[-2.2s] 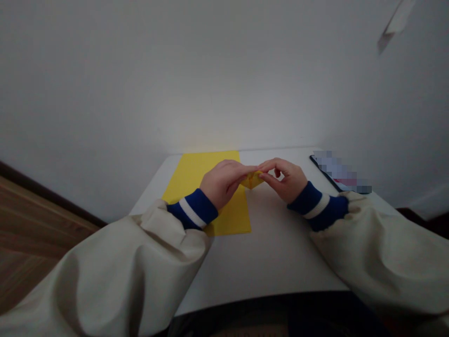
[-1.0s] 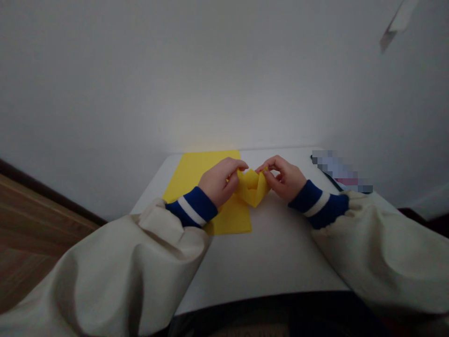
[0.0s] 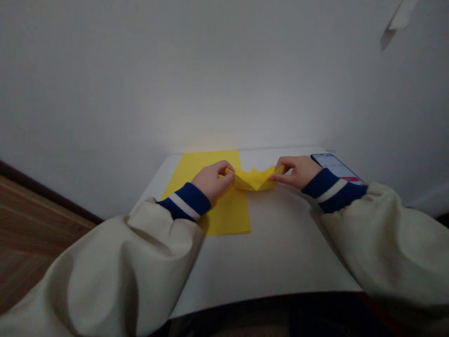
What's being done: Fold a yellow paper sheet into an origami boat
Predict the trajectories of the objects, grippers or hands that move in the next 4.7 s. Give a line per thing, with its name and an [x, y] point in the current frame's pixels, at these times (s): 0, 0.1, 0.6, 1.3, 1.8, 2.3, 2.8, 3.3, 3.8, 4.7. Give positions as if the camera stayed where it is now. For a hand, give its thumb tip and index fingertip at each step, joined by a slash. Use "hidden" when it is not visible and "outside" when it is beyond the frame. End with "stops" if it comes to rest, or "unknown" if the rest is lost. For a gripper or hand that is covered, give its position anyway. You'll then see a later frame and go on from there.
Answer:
yellow origami boat: [255, 180] [256, 181] [253, 182] [251, 186] [256, 178] [259, 181] [263, 189] [263, 189] [256, 185] [255, 184]
left hand: [233, 174]/[233, 175] [235, 174]/[231, 175] [232, 175]/[222, 181] [226, 177]/[223, 179] [234, 171]/[232, 160] [245, 182]/[248, 173] [249, 187]/[249, 182] [249, 187]/[246, 185] [241, 176]/[233, 177] [234, 176]/[225, 179]
right hand: [268, 176]/[278, 176] [270, 174]/[280, 176] [270, 175]/[280, 180] [271, 184]/[276, 181] [273, 168]/[271, 167] [265, 175]/[253, 167] [269, 188]/[264, 182] [271, 190]/[273, 188] [264, 176]/[265, 173] [267, 177]/[275, 180]

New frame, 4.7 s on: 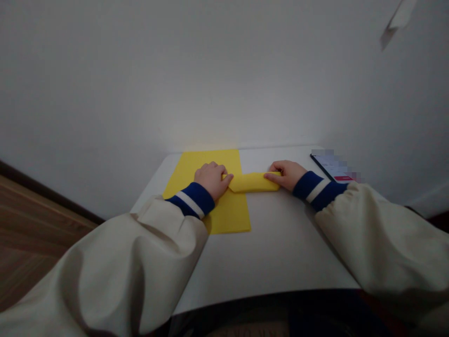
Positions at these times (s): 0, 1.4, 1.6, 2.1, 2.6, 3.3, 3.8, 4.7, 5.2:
yellow origami boat: [253, 183] [249, 183] [250, 184] [252, 185] [252, 186] [252, 185] [254, 186] [252, 183] [252, 165]
left hand: [232, 174]/[224, 178] [247, 181]/[238, 178] [246, 181]/[240, 178] [247, 183]/[240, 179] [249, 190]/[241, 179] [250, 192]/[243, 179] [243, 193]/[239, 178] [241, 183]/[241, 175] [247, 179]/[244, 154]
right hand: [264, 175]/[272, 178] [250, 183]/[257, 183] [251, 185]/[258, 185] [251, 190]/[258, 184] [250, 194]/[258, 182] [255, 196]/[256, 178] [264, 193]/[267, 180] [267, 171]/[265, 170] [260, 157]/[271, 143]

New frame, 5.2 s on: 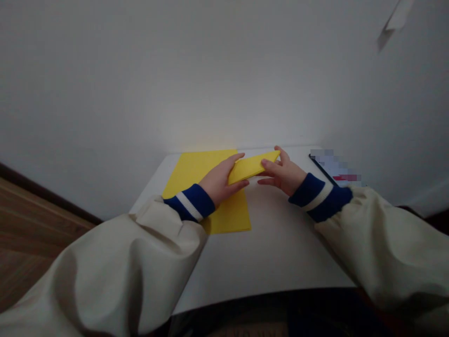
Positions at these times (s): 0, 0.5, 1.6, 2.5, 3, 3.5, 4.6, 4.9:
yellow origami boat: [253, 167] [259, 156] [256, 153] [258, 156] [257, 158] [250, 166] [251, 178] [252, 176]
left hand: [247, 181]/[244, 155] [252, 179]/[254, 151] [255, 176]/[250, 150] [251, 175]/[253, 149] [247, 174]/[250, 150] [244, 181]/[243, 166] [239, 182]/[244, 188] [239, 180]/[243, 182]
right hand: [260, 159]/[271, 144] [250, 170]/[246, 158] [251, 177]/[252, 147] [253, 174]/[247, 152] [253, 177]/[250, 154] [262, 175]/[260, 172] [267, 179]/[259, 186] [270, 167]/[257, 168]

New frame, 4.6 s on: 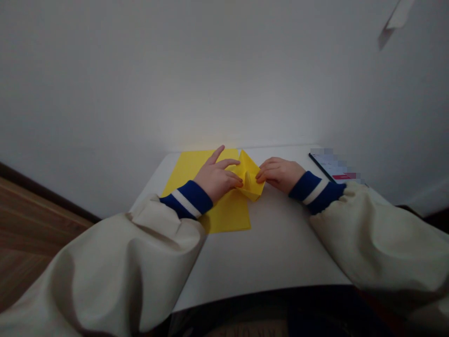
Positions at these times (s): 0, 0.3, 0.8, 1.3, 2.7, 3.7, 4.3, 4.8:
yellow origami boat: [249, 177] [249, 175] [243, 169] [244, 174] [248, 176] [244, 168] [254, 162] [247, 170]
left hand: [237, 181]/[242, 186] [238, 178]/[241, 181] [239, 179]/[239, 167] [228, 172]/[230, 165] [214, 172]/[222, 158] [219, 173]/[221, 161] [241, 180]/[243, 179] [222, 164]/[222, 164]
right hand: [265, 177]/[257, 184] [268, 166]/[255, 167] [264, 171]/[259, 165] [269, 170]/[270, 170] [271, 178]/[269, 170] [262, 184]/[261, 173] [259, 178]/[253, 177] [268, 174]/[264, 165]

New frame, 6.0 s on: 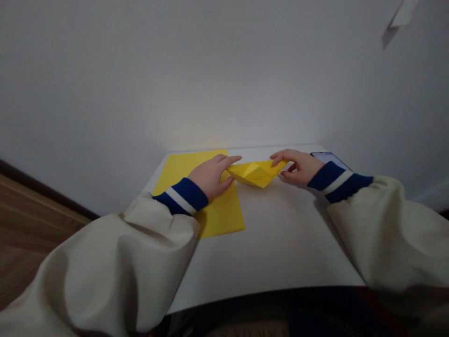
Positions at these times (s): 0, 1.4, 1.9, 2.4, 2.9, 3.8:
yellow origami boat: [257, 173] [287, 154] [294, 153] [301, 146] stops
stack of yellow paper: [199, 190] [202, 186] [206, 191] [205, 185] [206, 176] [227, 184]
left hand: [233, 176]/[240, 157] [236, 187]/[233, 169] [241, 195]/[239, 174] [243, 186]/[241, 169] [239, 173]/[241, 161] [237, 175]/[235, 160]
right hand: [284, 174]/[274, 168] [292, 164]/[298, 168] [301, 162]/[307, 166] [260, 182]/[258, 179] [244, 218]/[235, 207] [264, 189]/[253, 186]

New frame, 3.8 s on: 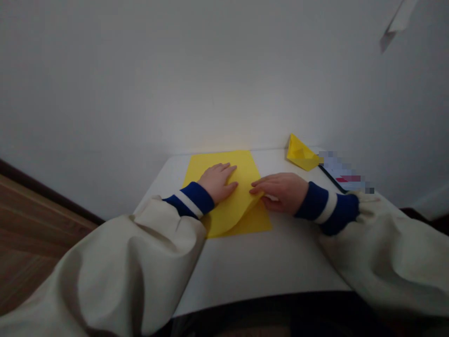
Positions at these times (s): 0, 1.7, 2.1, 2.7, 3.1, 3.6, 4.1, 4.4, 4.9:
stack of yellow paper: [224, 196] [224, 220] stops
yellow paper sheet: [228, 190] [252, 180] [252, 181] [253, 187] [255, 189] stops
right hand: [262, 199]/[252, 195] [275, 175]/[271, 181] [274, 175]/[279, 175] [275, 178]/[280, 178] [274, 180]/[280, 179] [274, 182]/[279, 174] [268, 182]/[270, 166] [267, 180]/[267, 167] [274, 171]/[270, 161]

